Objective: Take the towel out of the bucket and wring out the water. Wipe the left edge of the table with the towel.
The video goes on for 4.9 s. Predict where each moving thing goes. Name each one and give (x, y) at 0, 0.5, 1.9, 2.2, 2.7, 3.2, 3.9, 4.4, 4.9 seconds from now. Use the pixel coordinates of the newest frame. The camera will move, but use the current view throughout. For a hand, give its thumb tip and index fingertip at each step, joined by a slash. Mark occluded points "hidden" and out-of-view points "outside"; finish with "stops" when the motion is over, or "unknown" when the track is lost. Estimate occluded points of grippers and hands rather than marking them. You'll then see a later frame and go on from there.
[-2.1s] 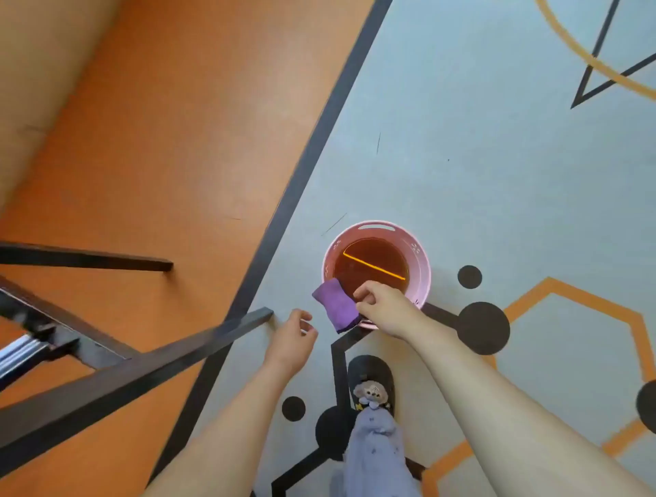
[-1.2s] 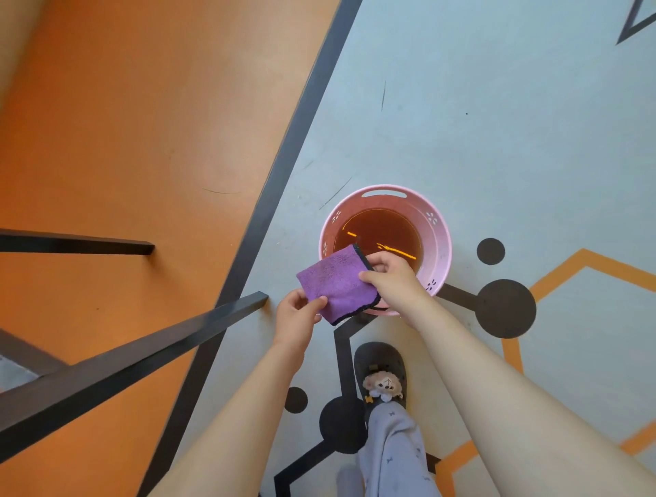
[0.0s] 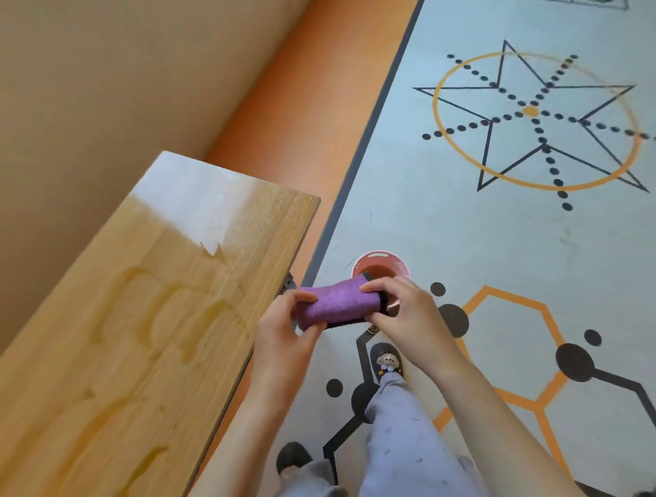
purple towel with black trim: (340, 303) (262, 345) (109, 496) outside outside outside hidden outside outside
left hand: (322, 326)/(321, 302) (234, 348)/(239, 348) (129, 480)/(85, 493) outside outside outside unknown
right hand: (369, 315)/(359, 290) (286, 324)/(284, 328) (148, 431)/(155, 435) (152, 485)/(157, 472) outside outside outside outside outside

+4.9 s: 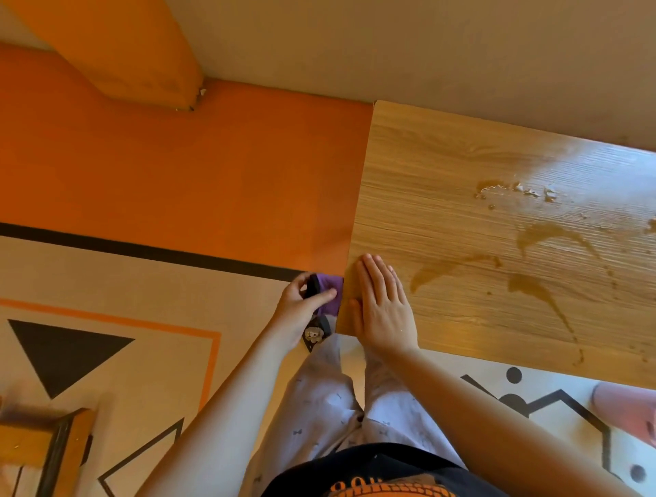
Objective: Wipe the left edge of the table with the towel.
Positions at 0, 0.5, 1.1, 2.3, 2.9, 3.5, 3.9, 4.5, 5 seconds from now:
purple towel with black trim: (325, 294) (321, 336) (320, 317) (336, 229) (338, 228) (342, 203) (360, 112) (359, 104) (346, 177)
left hand: (336, 294)/(328, 280) (332, 334)/(322, 323) (330, 315)/(324, 304) (346, 228)/(347, 222) (347, 225)/(342, 215) (352, 200)/(346, 191) (367, 112)/(368, 102) (366, 102)/(368, 98) (355, 174)/(357, 168)
right hand: (354, 295)/(364, 263) (354, 295)/(364, 262) (353, 296)/(362, 263) (355, 295)/(364, 260) (378, 230)/(386, 200) (386, 155)/(401, 134) stops

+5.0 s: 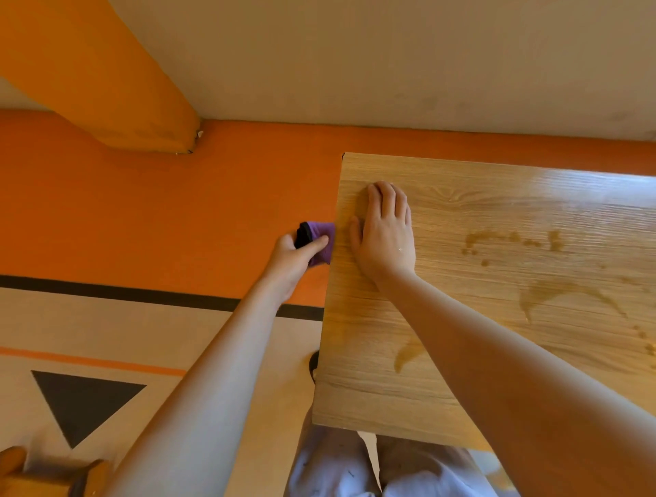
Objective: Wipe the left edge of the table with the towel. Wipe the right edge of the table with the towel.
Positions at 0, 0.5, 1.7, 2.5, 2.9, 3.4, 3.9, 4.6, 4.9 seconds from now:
purple towel with black trim: (317, 242) (297, 356) (352, 444) (340, 443) (435, 457) (493, 472) (493, 470) (496, 470) (512, 472)
left hand: (327, 238)/(329, 230) (309, 352)/(303, 342) (353, 434)/(340, 431) (343, 432)/(331, 426) (439, 452)/(427, 440) (496, 461)/(484, 456) (486, 456)/(467, 469) (489, 414)/(492, 391) (489, 414)/(494, 391)
right hand: (357, 214)/(375, 187) (352, 258)/(357, 222) (471, 442)/(451, 418) (470, 439)/(449, 414) (480, 438)/(457, 420) outside (505, 464)/(489, 454) (497, 462)/(496, 459) (514, 468)/(517, 458)

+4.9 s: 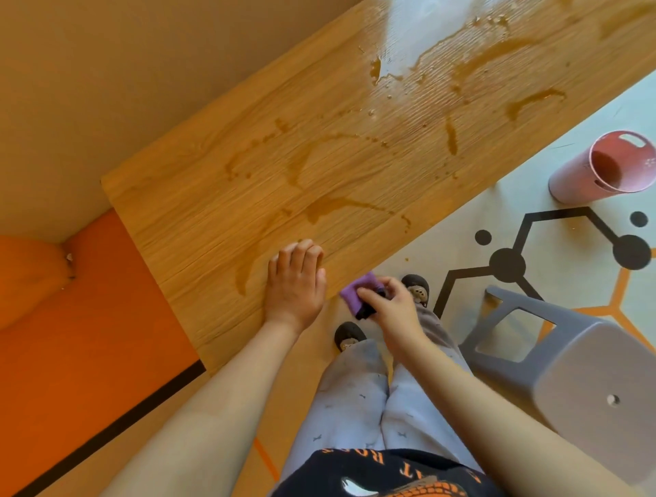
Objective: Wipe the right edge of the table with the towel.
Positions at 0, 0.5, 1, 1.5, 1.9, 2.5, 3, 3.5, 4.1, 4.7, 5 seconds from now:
purple towel with black trim: (364, 294) (360, 297) (431, 246) (496, 198) (457, 228) (553, 160) (605, 120) (564, 152) (562, 152) (580, 142) outside
left hand: (320, 271)/(316, 254) (324, 270)/(316, 255) (323, 270)/(316, 256) (323, 269)/(315, 255) (441, 210)/(441, 184) (476, 195)/(483, 168) (479, 190)/(481, 168) (478, 192)/(480, 170) (479, 190)/(480, 169) (569, 122)/(573, 111) (579, 127)/(588, 115)
right hand: (360, 290)/(364, 283) (355, 291)/(360, 286) (424, 238)/(431, 234) (491, 189)/(501, 186) (450, 220)/(455, 216) (543, 154)/(554, 148) (598, 112)/(607, 109) (557, 145)/(565, 140) (556, 144)/(563, 140) (573, 132)/(578, 131) outside

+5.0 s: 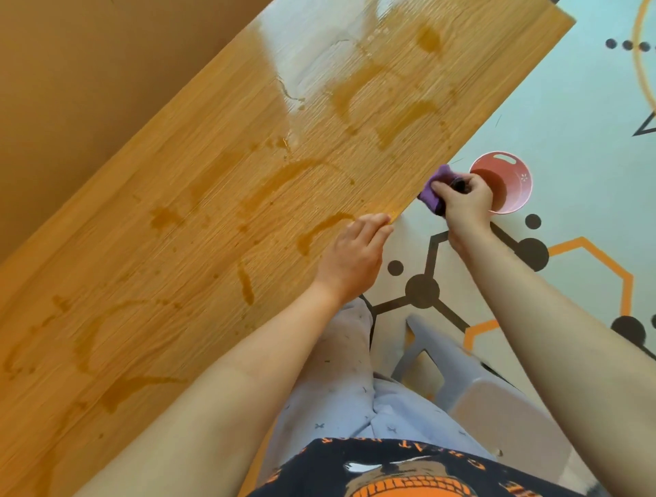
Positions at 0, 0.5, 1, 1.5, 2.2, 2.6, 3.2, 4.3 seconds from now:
purple towel with black trim: (441, 190) (430, 200) (449, 178) (530, 91) (572, 45) (578, 39) (558, 59) outside
left hand: (373, 247)/(384, 229) (385, 254)/(385, 221) (391, 257)/(384, 221) (458, 168)/(453, 132) (486, 129)/(482, 97) (489, 128)/(480, 96) (490, 130)/(481, 96) (498, 19)/(480, 2)
right hand: (433, 182)/(446, 176) (423, 190)/(432, 186) (442, 170)/(451, 166) (524, 81)/(534, 80) (564, 35)/(573, 33) (568, 33)/(578, 28) (551, 52)/(558, 49) outside

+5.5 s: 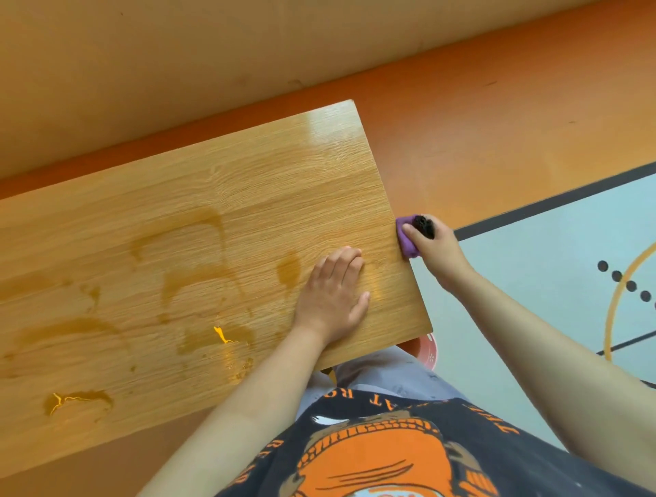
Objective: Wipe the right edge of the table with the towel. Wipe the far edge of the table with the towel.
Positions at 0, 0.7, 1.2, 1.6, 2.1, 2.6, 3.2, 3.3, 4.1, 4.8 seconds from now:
purple towel with black trim: (412, 235) (397, 188) (394, 175) (368, 106) (369, 104) (336, 64) (267, 106) (264, 106) (267, 104) (317, 88)
left hand: (367, 293)/(358, 260) (367, 293)/(357, 260) (370, 291)/(357, 260) (371, 291)/(358, 259) (368, 292)/(361, 263) (290, 168)/(270, 145) stops
right hand: (406, 227)/(403, 226) (388, 183)/(386, 182) (384, 168)/(377, 168) (358, 100)/(355, 98) (363, 98)/(358, 95) (333, 60)/(335, 60) (261, 114)/(265, 111) (256, 114)/(260, 111) (261, 115)/(262, 109) (311, 101)/(314, 97)

